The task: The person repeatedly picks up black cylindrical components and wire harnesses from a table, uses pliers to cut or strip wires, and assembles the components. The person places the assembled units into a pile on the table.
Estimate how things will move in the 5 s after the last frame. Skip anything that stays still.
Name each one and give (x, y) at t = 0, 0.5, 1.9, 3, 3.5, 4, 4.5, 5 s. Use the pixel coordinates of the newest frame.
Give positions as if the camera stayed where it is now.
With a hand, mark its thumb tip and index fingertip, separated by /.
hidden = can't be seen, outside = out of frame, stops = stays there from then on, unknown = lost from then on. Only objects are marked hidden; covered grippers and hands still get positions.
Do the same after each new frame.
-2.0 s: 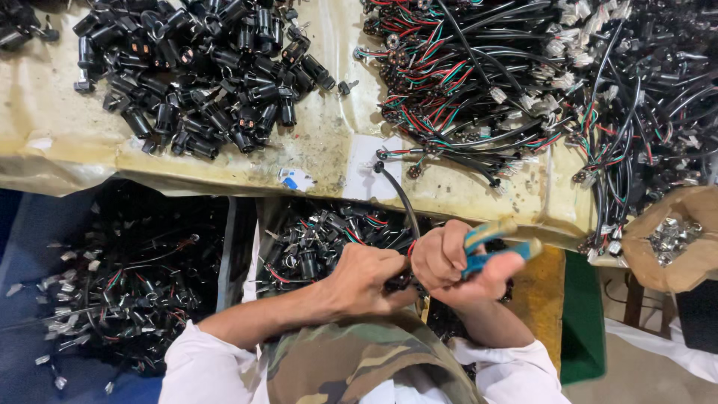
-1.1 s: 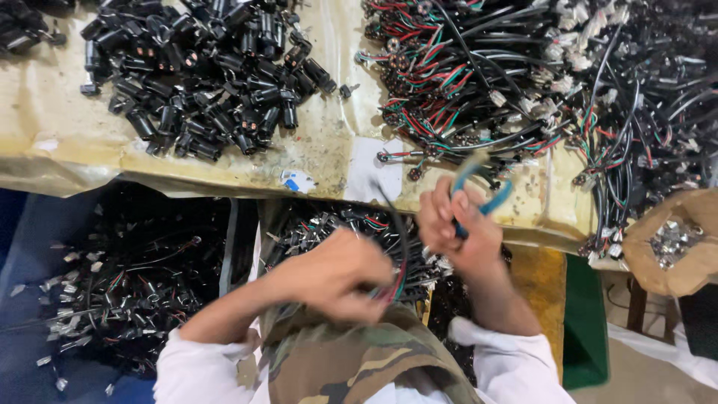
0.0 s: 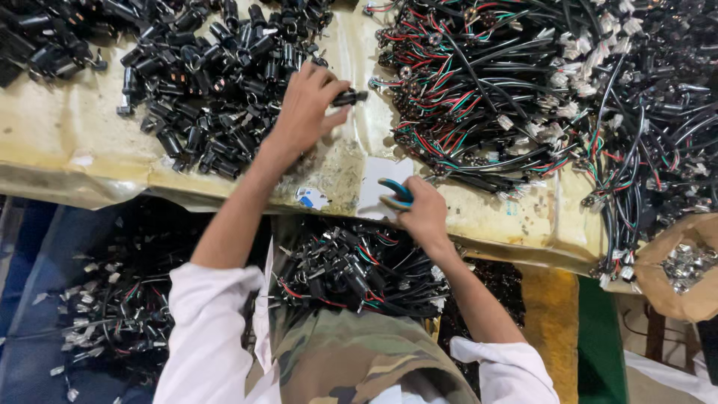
blue-handled pliers: (398, 196) (475, 230) (489, 177) (450, 173) (385, 191) (404, 181) (422, 201) (428, 214)
black cylindrical switch: (346, 98) (384, 211) (362, 306) hidden hidden hidden hidden hidden
black wire harness: (452, 199) (455, 219) (426, 291) hidden hidden hidden hidden hidden
black cylindrical switch: hidden hidden hidden (326, 139) (342, 200) (345, 189) (362, 195) (376, 215)
left hand: (348, 115)/(344, 89) (404, 231)/(404, 201) (374, 328)/(384, 312) (335, 152)/(328, 132) (341, 194)/(351, 197) (364, 200)/(363, 189) (384, 197)/(381, 183) (391, 206)/(387, 190)
right hand: (387, 203)/(405, 196) (435, 225)/(450, 218) (450, 172)/(465, 181) (412, 175)/(413, 167) (390, 202)/(391, 179) (402, 191)/(407, 176) (394, 196)/(402, 189) (413, 198)/(417, 190)

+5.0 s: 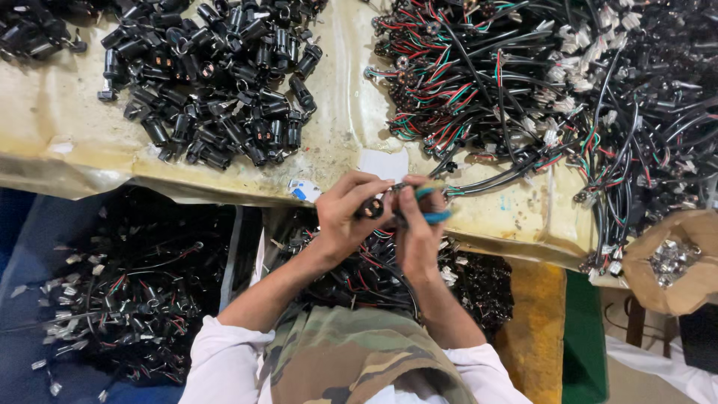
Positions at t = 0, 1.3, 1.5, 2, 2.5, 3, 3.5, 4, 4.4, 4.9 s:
blue-handled pliers: (424, 208) (430, 232) (481, 265) (494, 226) (378, 191) (390, 197) (413, 228) (481, 289) (450, 189) (382, 186)
black cylindrical switch: (371, 208) (372, 233) (401, 283) hidden hidden hidden hidden hidden hidden hidden
black wire harness: (435, 173) (388, 185) (411, 219) (417, 299) hidden hidden hidden hidden hidden hidden
black cylindrical switch: hidden hidden hidden hidden (271, 115) (348, 178) (373, 233) (407, 277) hidden hidden
black wire harness: hidden (417, 180) (417, 180) (417, 180) (435, 169) (427, 167) (374, 193) (411, 219) (394, 305) hidden
left hand: (387, 199)/(382, 182) (388, 242)/(385, 231) (411, 296)/(411, 273) (350, 314)/(378, 296) (300, 131)/(290, 117) (354, 187)/(367, 163) (387, 256)/(389, 235) (421, 295)/(415, 274) (340, 317)/(376, 289) (296, 100)/(296, 90)
right hand: (409, 191)/(413, 182) (389, 225)/(407, 218) (541, 301)/(475, 278) (429, 228)/(435, 221) (384, 205)/(384, 180) (375, 201)/(392, 192) (383, 227)/(398, 223) (505, 305)/(466, 300) (445, 192)/(452, 178) (373, 197)/(384, 182)

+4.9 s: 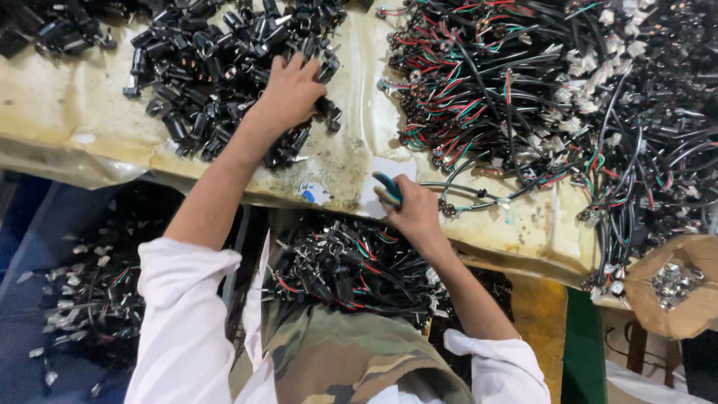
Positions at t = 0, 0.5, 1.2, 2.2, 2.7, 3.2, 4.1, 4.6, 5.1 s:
blue-handled pliers: (389, 191) (395, 212) (398, 202) (472, 236) (412, 226) (431, 246) (420, 245) (479, 267) (505, 242)
black cylindrical switch: hidden (366, 161) (357, 189) (372, 210) (367, 234) (383, 245) (375, 259) (398, 285) (362, 302)
black wire harness: (454, 187) (444, 179) (439, 174) (446, 185) (391, 184) (400, 194) (373, 205) (402, 223) (403, 319)
left hand: (310, 104)/(312, 95) (356, 144)/(381, 138) (352, 172)/(362, 193) (388, 223)/(393, 203) (383, 252)/(380, 236) (398, 266)/(397, 239) (388, 272)/(379, 260) (401, 301)/(387, 284) (358, 327)/(389, 309)
right hand: (380, 201)/(391, 186) (387, 211)/(402, 201) (388, 207)/(396, 195) (422, 230)/(435, 224) (377, 233)/(389, 225) (392, 252)/(404, 242) (389, 251)/(401, 244) (523, 292)/(466, 278) (460, 223)/(471, 217)

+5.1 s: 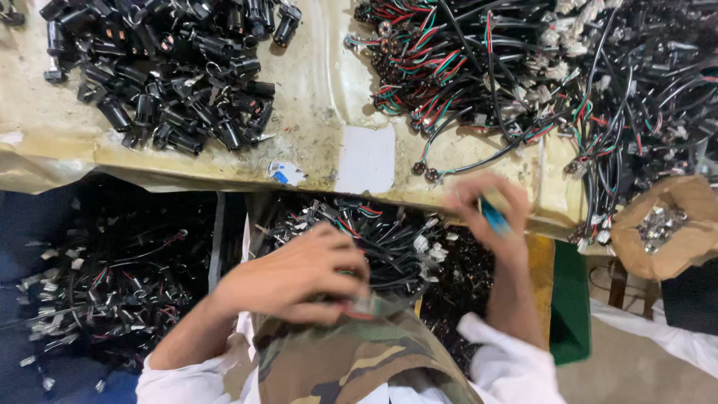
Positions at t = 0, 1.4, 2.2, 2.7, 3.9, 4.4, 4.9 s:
blue-handled pliers: (491, 214) (385, 166) (401, 229) (499, 254) (366, 164) (380, 159) (405, 213)
black cylindrical switch: hidden (324, 170) (362, 243) (400, 272) hidden hidden hidden
black wire harness: hidden (447, 136) (357, 172) (409, 213) hidden hidden hidden
black cylindrical switch: hidden hidden hidden hidden (277, 107) (341, 179) (360, 218)
black wire harness: hidden hidden hidden hidden (415, 100) (414, 95) (349, 179)
left hand: (341, 320)/(372, 299) (306, 167)/(337, 176) (376, 265)/(375, 249) (415, 287)/(398, 273) (285, 122)/(275, 94) (362, 192)/(353, 170) (374, 244)/(373, 221)
right hand: (443, 198)/(454, 190) (377, 173)/(391, 158) (375, 249)/(377, 236) (540, 277)/(469, 276) (365, 160)/(368, 148) (370, 168)/(380, 155) (367, 217)/(386, 211)

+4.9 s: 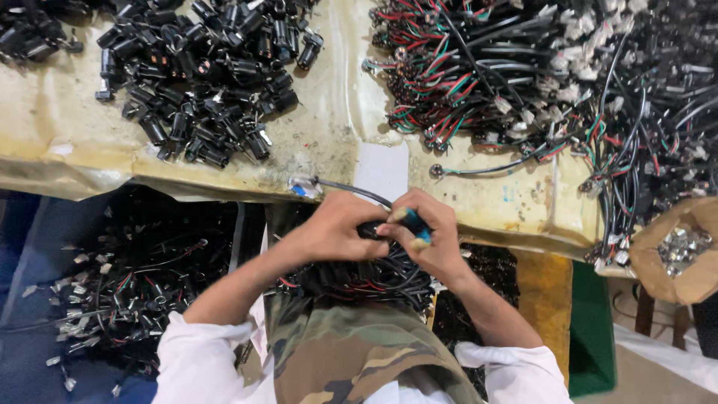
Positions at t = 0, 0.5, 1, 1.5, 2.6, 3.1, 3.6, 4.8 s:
blue-handled pliers: (414, 224) (487, 265) (438, 176) (399, 186) (520, 273) (523, 218) (449, 103) (411, 241)
black cylindrical switch: (371, 229) (407, 276) hidden hidden hidden hidden hidden hidden
black wire harness: (361, 192) (398, 218) hidden hidden hidden hidden hidden hidden
black cylindrical switch: hidden hidden hidden (333, 140) (396, 262) (385, 301) hidden hidden
black wire harness: (494, 169) (494, 169) (500, 161) (464, 160) (410, 197) (438, 254) hidden hidden
black cylindrical switch: hidden hidden hidden (260, 145) (260, 145) (260, 145) hidden (376, 249)
black wire harness: hidden hidden hidden hidden hidden hidden (432, 160) (367, 183)
left hand: (385, 254)/(384, 233) (419, 293)/(410, 270) (339, 212)/(348, 177) (348, 156)/(333, 128) (411, 272)/(408, 256) (394, 319)/(400, 304) (287, 183)/(277, 150) (383, 260)/(381, 245)
right hand: (378, 228)/(396, 222) (502, 275)/(467, 277) (429, 188)/(433, 174) (400, 197)/(407, 177) (513, 282)/(485, 266) (496, 215)/(491, 220) (431, 122)/(435, 109) (390, 259)/(386, 242)

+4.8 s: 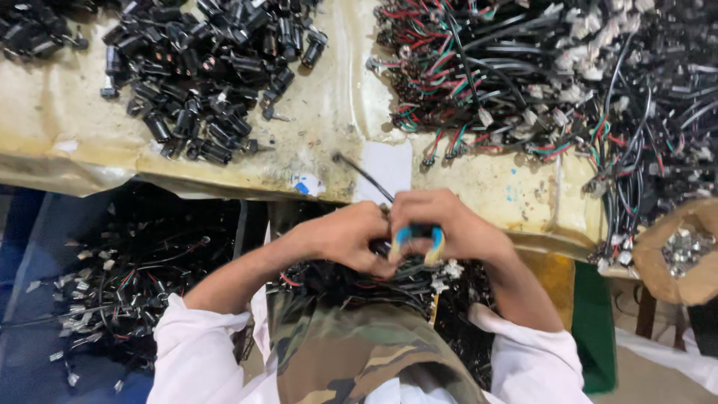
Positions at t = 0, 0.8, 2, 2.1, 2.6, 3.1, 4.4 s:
blue-handled pliers: (416, 240) (518, 243) (386, 192) (387, 196) (497, 219) (441, 239) (519, 264)
black cylindrical switch: (380, 247) (400, 277) hidden hidden hidden hidden hidden
black wire harness: (372, 182) (424, 218) hidden hidden hidden hidden hidden
black cylindrical switch: hidden hidden (357, 181) (352, 189) (375, 221) (384, 245) (425, 300)
black wire harness: hidden hidden (432, 146) (432, 147) (461, 158) (409, 178) (430, 254)
left hand: (387, 258)/(386, 243) (399, 300)/(405, 277) (369, 196)/(360, 173) (362, 204)/(366, 189) (385, 242)/(393, 218) (399, 256)/(391, 242) (434, 314)/(414, 297)
right hand: (395, 258)/(391, 240) (509, 255)/(486, 256) (390, 204)/(387, 182) (392, 208)/(387, 186) (419, 213)/(438, 202) (402, 236)/(419, 221) (568, 274)/(507, 281)

